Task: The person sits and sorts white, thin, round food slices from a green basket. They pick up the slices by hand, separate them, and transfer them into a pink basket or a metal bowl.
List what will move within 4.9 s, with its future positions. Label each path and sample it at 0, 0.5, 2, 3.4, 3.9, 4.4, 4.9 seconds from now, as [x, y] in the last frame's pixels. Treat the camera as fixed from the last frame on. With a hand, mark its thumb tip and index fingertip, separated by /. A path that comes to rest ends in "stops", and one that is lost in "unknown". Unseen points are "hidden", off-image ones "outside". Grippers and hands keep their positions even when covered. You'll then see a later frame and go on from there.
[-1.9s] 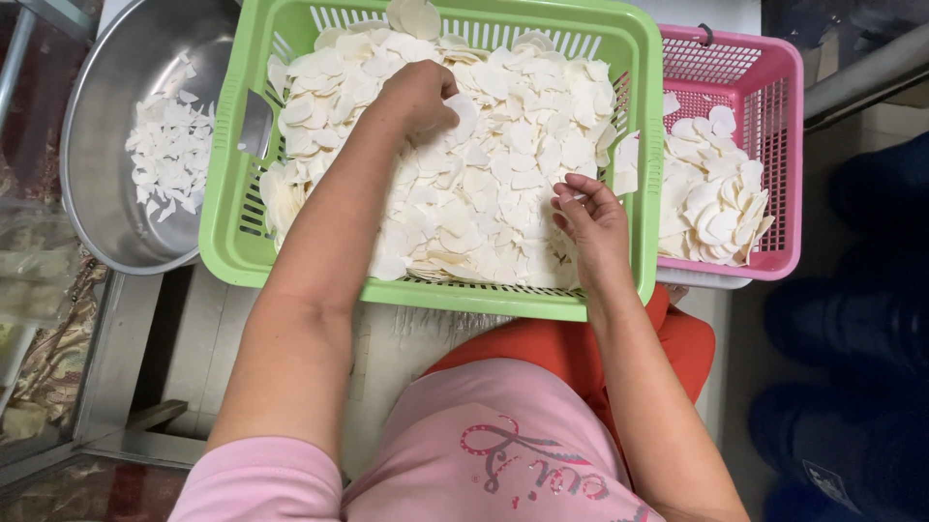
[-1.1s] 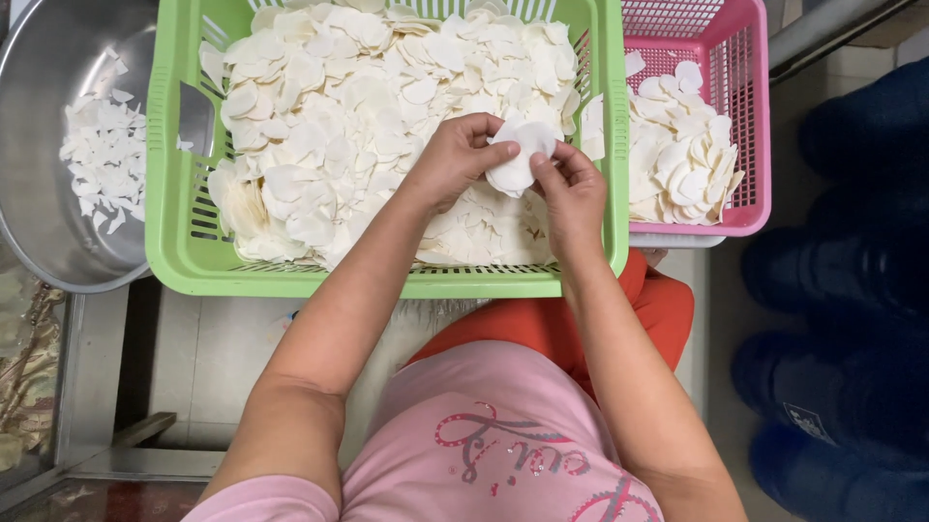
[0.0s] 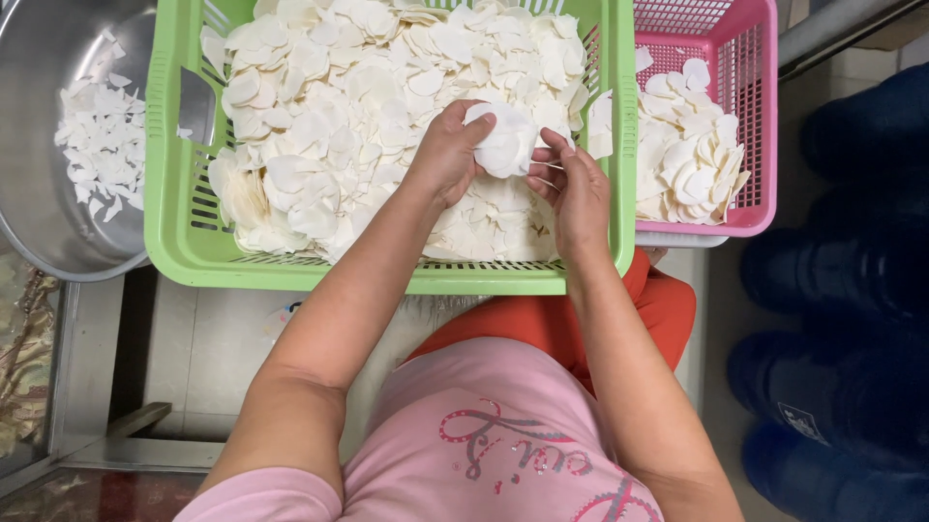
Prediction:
bunch of white round slices: [504, 139] [514, 142] [682, 120] hidden hidden hidden hidden
bunch of white round slices: hidden hidden hidden [392, 82] [499, 140] [498, 128] [510, 143]
left hand: [491, 117]/[490, 105] [510, 147]/[515, 101] [168, 59]/[174, 33] [384, 88]/[384, 83] [499, 132]/[499, 118] [480, 103]/[483, 108] [503, 127]/[512, 122]
right hand: [566, 152]/[547, 133] [568, 145]/[560, 129] [666, 120]/[705, 96] [574, 145]/[574, 119] [527, 149]/[530, 133] [544, 147]/[549, 132] [547, 139]/[543, 133]

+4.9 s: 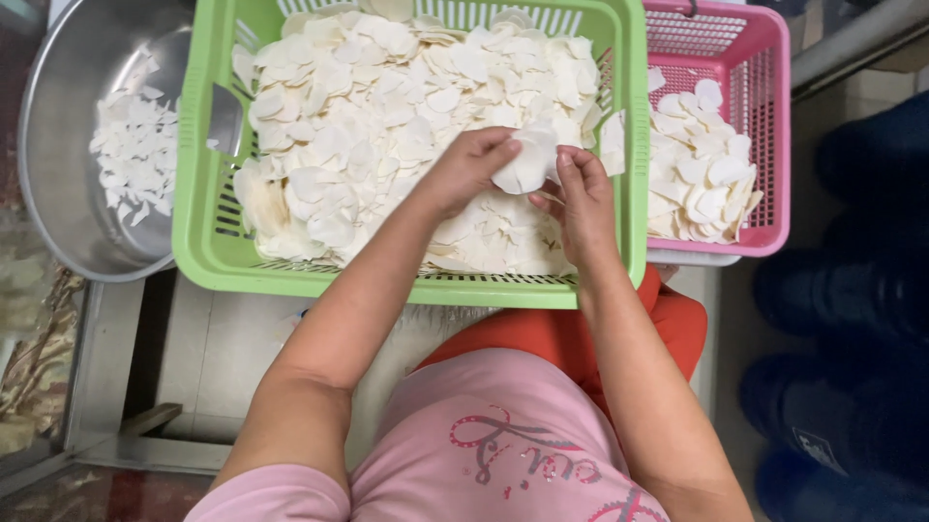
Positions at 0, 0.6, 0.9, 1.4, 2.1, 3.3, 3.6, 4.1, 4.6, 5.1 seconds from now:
bunch of white round slices: [527, 160] [705, 143] [697, 185] hidden hidden hidden hidden hidden hidden hidden
bunch of white round slices: hidden hidden hidden [418, 143] [488, 146] [539, 177] [540, 180] [543, 186] [533, 197] [524, 206]
left hand: [522, 143]/[530, 139] [404, 78]/[418, 74] [411, 134]/[400, 133] [401, 152]/[413, 138] [500, 136]/[499, 135] [516, 134]/[526, 134] [516, 131]/[530, 130] [497, 126]/[511, 116] [532, 176]/[533, 155] [535, 167]/[528, 162]
right hand: [564, 156]/[560, 150] [713, 151]/[732, 143] [727, 170]/[759, 148] [645, 146]/[656, 119] [545, 174]/[550, 146] [551, 176]/[554, 159] [555, 169]/[553, 159] [569, 164]/[558, 163] [547, 176]/[538, 163] [527, 188]/[526, 174]

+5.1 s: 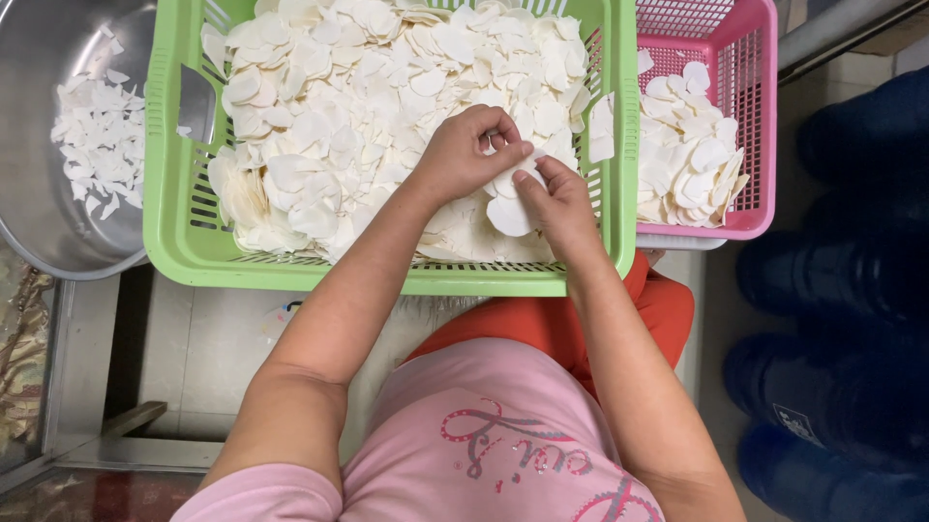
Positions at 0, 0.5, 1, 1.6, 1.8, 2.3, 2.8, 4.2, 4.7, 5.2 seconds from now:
bunch of white round slices: [512, 193] [535, 174] [726, 146] [690, 165] [690, 165] [690, 165] [690, 165] [690, 165] [690, 165] hidden
small white slice fragment: hidden [411, 63] [57, 83] hidden hidden hidden hidden hidden hidden hidden
small bunch of white slices: hidden hidden hidden hidden hidden hidden [461, 151] [519, 158] [578, 142] [698, 169]
left hand: [523, 152]/[516, 147] [414, 58]/[403, 44] [71, 76]/[47, 57] [428, 170]/[437, 162] [448, 202]/[451, 173] [444, 191]/[453, 182] [462, 159]/[464, 133] [515, 140]/[519, 133] [511, 105]/[523, 87] [492, 189]/[498, 178]
right hand: [516, 174]/[514, 160] [551, 160]/[550, 138] [747, 139]/[756, 118] [579, 142]/[577, 118] [536, 169]/[532, 147] [498, 213]/[494, 182] [515, 176]/[510, 169] [539, 160]/[528, 144] [569, 150]/[573, 127] [720, 141]/[756, 118]

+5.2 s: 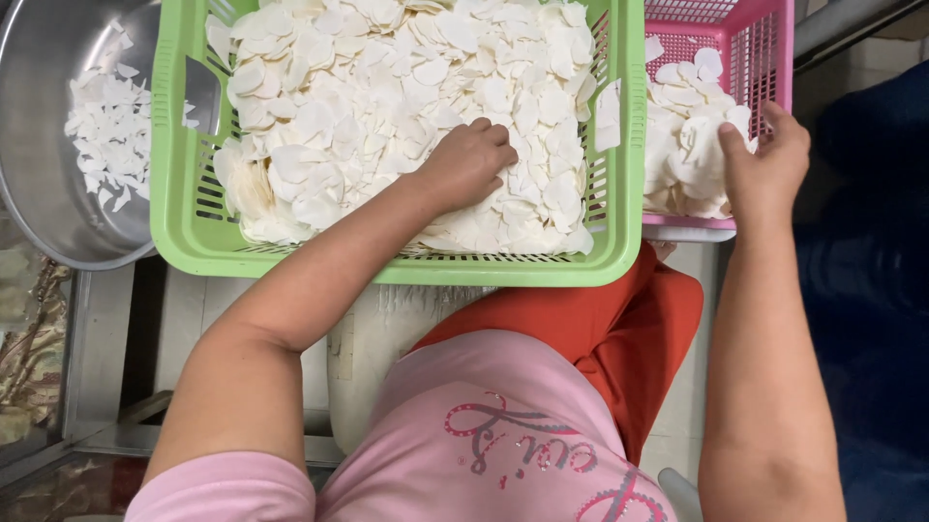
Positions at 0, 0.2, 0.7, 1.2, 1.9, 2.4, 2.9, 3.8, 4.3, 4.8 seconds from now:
thin white slice: hidden hidden hidden hidden hidden [528, 183] [542, 171] [641, 126] [704, 162] hidden
left hand: [495, 179]/[502, 167] [490, 164]/[499, 168] [478, 163]/[481, 154] [481, 161]/[489, 157] [479, 206]/[480, 182] [465, 194]/[467, 177] [471, 188]/[474, 179] [504, 151]/[504, 144] [481, 183]/[487, 189] [523, 159]/[513, 166]
right hand: [730, 127]/[768, 102] [635, 122]/[640, 101] [534, 186]/[526, 180] [555, 162]/[544, 151] [531, 173]/[529, 165] [529, 197]/[534, 174] [532, 180]/[538, 170] [637, 124]/[641, 118] [735, 130]/[749, 112] [570, 161]/[565, 143]

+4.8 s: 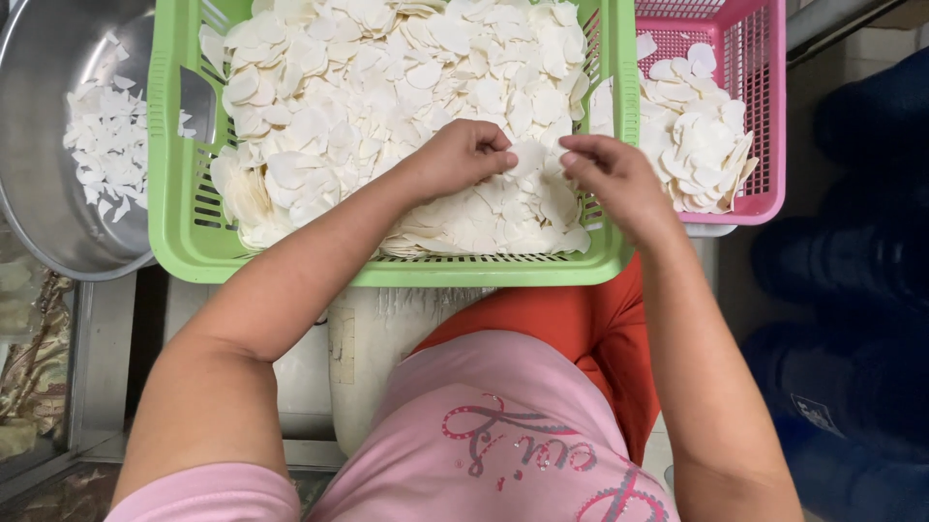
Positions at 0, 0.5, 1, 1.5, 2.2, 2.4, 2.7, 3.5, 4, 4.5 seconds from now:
thin white round slice: [528, 158] [616, 125] [696, 143] [696, 143] hidden hidden hidden hidden hidden hidden
small white slice fragments: hidden hidden hidden hidden [511, 163] [483, 156] [439, 144] [408, 185] [80, 40] hidden
left hand: [518, 160]/[508, 167] [566, 123]/[563, 126] [505, 193]/[506, 174] [505, 175]/[503, 168] [507, 142]/[517, 152] [498, 127]/[513, 140] [449, 111]/[466, 107] [411, 153]/[425, 158] [76, 57]/[65, 40] outside
right hand: [564, 160]/[559, 143] [612, 136]/[615, 126] [717, 133]/[745, 108] [547, 176]/[541, 164] [530, 155]/[526, 151] [510, 163]/[497, 147] [526, 177]/[512, 175] [461, 190]/[441, 164] [524, 162]/[522, 143] [520, 165]/[520, 148]

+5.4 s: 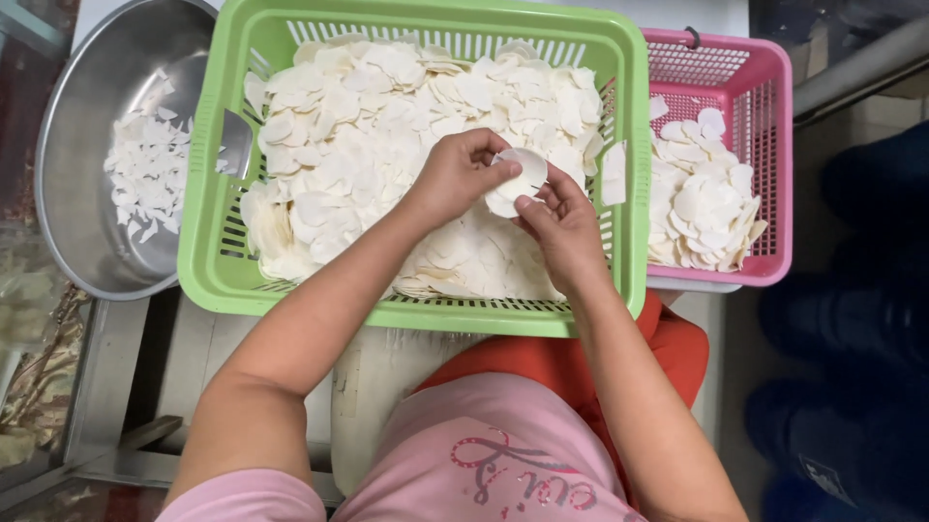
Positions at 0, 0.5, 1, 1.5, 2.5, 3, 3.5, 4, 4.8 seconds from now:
stack of large white round slices: [515, 181] [529, 183] [546, 205] [630, 203] [697, 219] stops
bunch of white round slices: hidden hidden hidden hidden [492, 86] [523, 180] [538, 184] [547, 191] [581, 178]
left hand: [518, 170]/[513, 158] [517, 162]/[511, 158] [541, 193]/[536, 181] [533, 179]/[528, 159] [462, 91]/[468, 61] [528, 180]/[528, 155] [527, 190]/[526, 172] [530, 205]/[533, 173] [542, 179]/[539, 122]
right hand: [519, 199]/[534, 164] [542, 202]/[549, 181] [561, 204]/[558, 192] [641, 191]/[644, 187] [701, 187]/[714, 169] [538, 187]/[556, 160] [570, 181]/[567, 175] [559, 187]/[571, 180] [579, 188]/[595, 178]

